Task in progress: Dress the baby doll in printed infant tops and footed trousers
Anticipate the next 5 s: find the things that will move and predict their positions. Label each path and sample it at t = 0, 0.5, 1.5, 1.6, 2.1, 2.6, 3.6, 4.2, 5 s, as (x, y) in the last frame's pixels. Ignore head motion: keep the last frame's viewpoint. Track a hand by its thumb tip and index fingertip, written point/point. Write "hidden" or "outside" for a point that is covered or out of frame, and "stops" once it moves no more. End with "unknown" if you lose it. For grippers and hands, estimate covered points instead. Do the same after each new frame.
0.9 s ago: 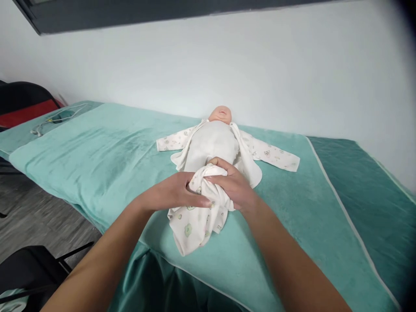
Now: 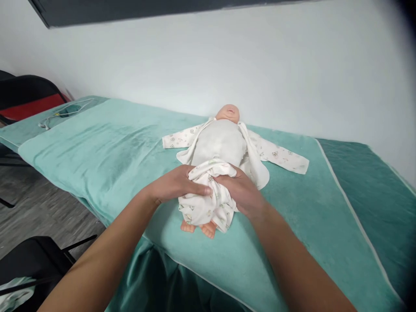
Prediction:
white printed infant trousers: (208, 198) (207, 196) (201, 194) (200, 195) (201, 215) (207, 234) (197, 212) (201, 199) (213, 197)
left hand: (212, 188)/(212, 185) (205, 167)/(210, 174) (206, 157)/(211, 163) (201, 160)/(208, 165) (190, 189)/(198, 188) (194, 226)/(196, 210) (180, 181)/(180, 183) (187, 165)/(190, 161) (190, 167)/(193, 164)
right hand: (209, 172)/(203, 167) (210, 183)/(202, 177) (206, 190)/(196, 175) (203, 193)/(193, 178) (198, 193)/(206, 197) unknown

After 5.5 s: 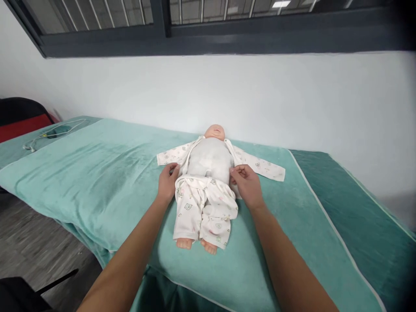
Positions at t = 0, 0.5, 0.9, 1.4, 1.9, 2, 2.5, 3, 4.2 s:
white printed infant trousers: (205, 208) (205, 208) (205, 208) (205, 208) (206, 209) (206, 211) (203, 207) (212, 194) (212, 199)
left hand: (179, 166)/(179, 165) (181, 162)/(179, 162) (174, 161)/(172, 161) (161, 164)/(159, 160) (187, 175)/(186, 177) (187, 182)/(188, 181) (185, 176)/(181, 178) (191, 154)/(188, 156) (198, 161)/(201, 161)
right hand: (232, 168)/(234, 172) (243, 172)/(245, 175) (242, 173)/(245, 172) (265, 175)/(269, 172) (223, 186)/(229, 189) (224, 194)/(229, 193) (225, 186)/(232, 191) (234, 162)/(237, 167) unknown

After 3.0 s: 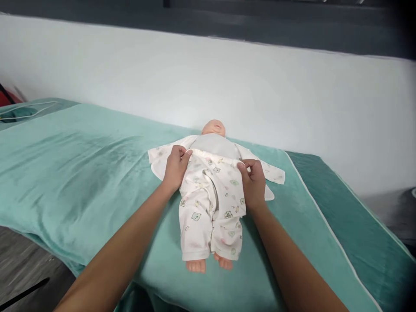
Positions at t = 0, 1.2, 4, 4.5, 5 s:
left hand: (190, 152)/(186, 155) (198, 162)/(200, 161) (202, 168)/(203, 160) (201, 166)/(201, 159) (195, 163)/(194, 161)

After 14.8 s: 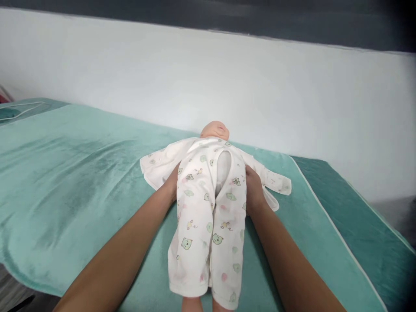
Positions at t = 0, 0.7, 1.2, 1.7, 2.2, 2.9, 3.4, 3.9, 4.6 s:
white printed infant trousers: hidden (207, 212) (206, 211) (205, 210) (202, 215) (202, 217) (212, 231) stops

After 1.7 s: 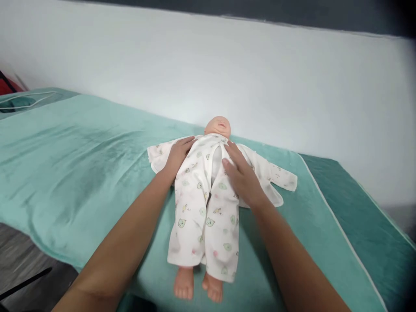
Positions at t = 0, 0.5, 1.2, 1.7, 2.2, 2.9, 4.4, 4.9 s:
white printed infant trousers: (208, 201) (207, 204) (206, 206) (216, 219) stops
white printed infant top: (248, 162) (248, 162) (248, 162) (248, 162) (248, 162) (248, 162) (233, 173) (219, 158)
left hand: (195, 151)/(200, 142) (170, 191)/(177, 186) (168, 200)/(176, 197) (179, 197)/(188, 189) (199, 198)/(207, 184) (191, 191)/(189, 192) (165, 161)/(162, 165) (235, 177)/(231, 183)
right hand: (223, 161)/(221, 147) (203, 276)/(191, 263) (229, 289)/(223, 270) (246, 293)/(239, 294) unknown

